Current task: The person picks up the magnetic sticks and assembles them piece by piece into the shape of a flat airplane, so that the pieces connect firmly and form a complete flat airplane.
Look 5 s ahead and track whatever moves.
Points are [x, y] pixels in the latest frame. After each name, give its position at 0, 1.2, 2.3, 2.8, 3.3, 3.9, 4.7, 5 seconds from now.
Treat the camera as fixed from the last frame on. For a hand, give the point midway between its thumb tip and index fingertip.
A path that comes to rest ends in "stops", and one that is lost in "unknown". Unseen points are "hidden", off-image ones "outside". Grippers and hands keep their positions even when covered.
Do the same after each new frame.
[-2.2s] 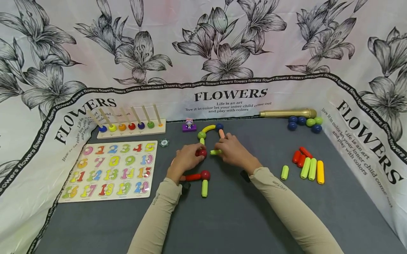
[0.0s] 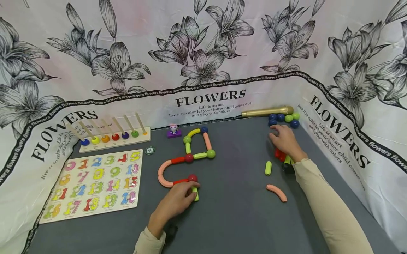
green magnetic ball: [289, 119] [285, 122] [271, 129] [234, 156] [214, 181] [197, 205] stops
left hand: [202, 188] [195, 193] [197, 192] [197, 191] [197, 190] [197, 190] [197, 191] [199, 193]
right hand: [272, 131] [288, 122] [271, 126] [237, 152] [216, 177] [202, 201] [207, 201] [233, 190]

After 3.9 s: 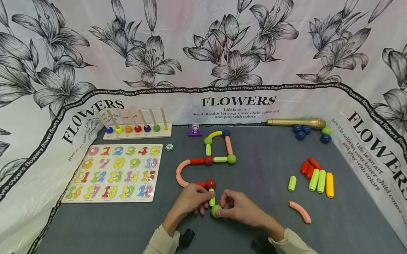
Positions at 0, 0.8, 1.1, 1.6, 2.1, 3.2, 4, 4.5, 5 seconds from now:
curved pink magnetic stick: [301, 210] [301, 210] [301, 210] [303, 210] [286, 208] [228, 219] [230, 220] stops
left hand: [217, 196] [216, 196] [219, 199] [218, 200] [217, 203] [217, 202] [217, 201] [216, 201] [235, 220]
right hand: [222, 208] [227, 209] [256, 201] [299, 203] [283, 206] [226, 219] [238, 223] [237, 219] [242, 218]

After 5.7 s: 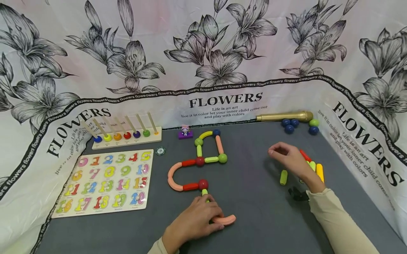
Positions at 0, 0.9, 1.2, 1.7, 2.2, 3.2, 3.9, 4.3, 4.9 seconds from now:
dark blue magnetic ball: [314, 131] [313, 131] [313, 133] [307, 136] [286, 150] [238, 209] stops
right hand: [271, 151] [313, 129] [312, 132] [306, 136] [287, 148] [240, 207] [257, 175] [274, 144] [291, 133]

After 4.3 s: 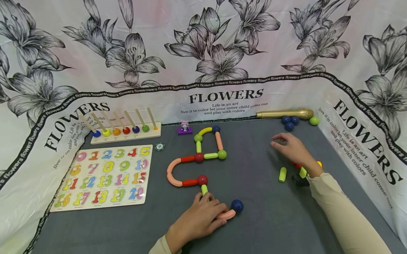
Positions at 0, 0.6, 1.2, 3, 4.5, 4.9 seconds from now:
long light-green magnetic stick: [310, 171] [310, 171] [310, 171] [306, 160] [235, 191] [233, 190]
left hand: [229, 218] [229, 218] [230, 218] [229, 219] [229, 219] [242, 210]
right hand: [274, 141] [291, 131] [313, 156] [307, 162] [235, 185] [238, 183]

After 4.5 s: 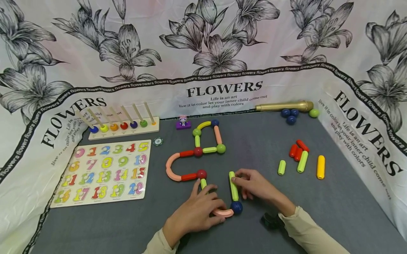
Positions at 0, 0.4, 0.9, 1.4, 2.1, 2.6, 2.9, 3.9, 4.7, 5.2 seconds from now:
dark blue magnetic ball: [291, 120] [291, 120] [291, 120] [291, 121] [290, 121] [286, 125] [268, 133] [228, 168] stops
left hand: [228, 213] [241, 204] [243, 204] [243, 205] [241, 205] [241, 206] [241, 206] [242, 205] [234, 193] [206, 175]
right hand: [234, 180] [237, 177] [249, 157] [291, 119] [290, 121] [288, 124] [272, 132] [230, 165] [266, 158] [280, 165]

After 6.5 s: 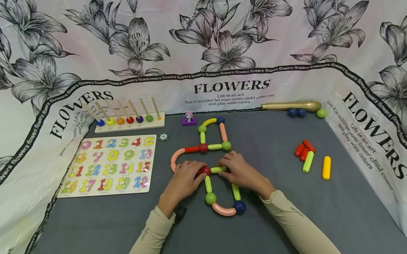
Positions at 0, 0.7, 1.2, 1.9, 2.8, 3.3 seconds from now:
long light-green magnetic stick: [308, 162] [308, 162] [311, 162] [277, 149] [243, 148] [244, 148]
right hand: [221, 171] [250, 160] [311, 163] [279, 154] [247, 150] [254, 152]

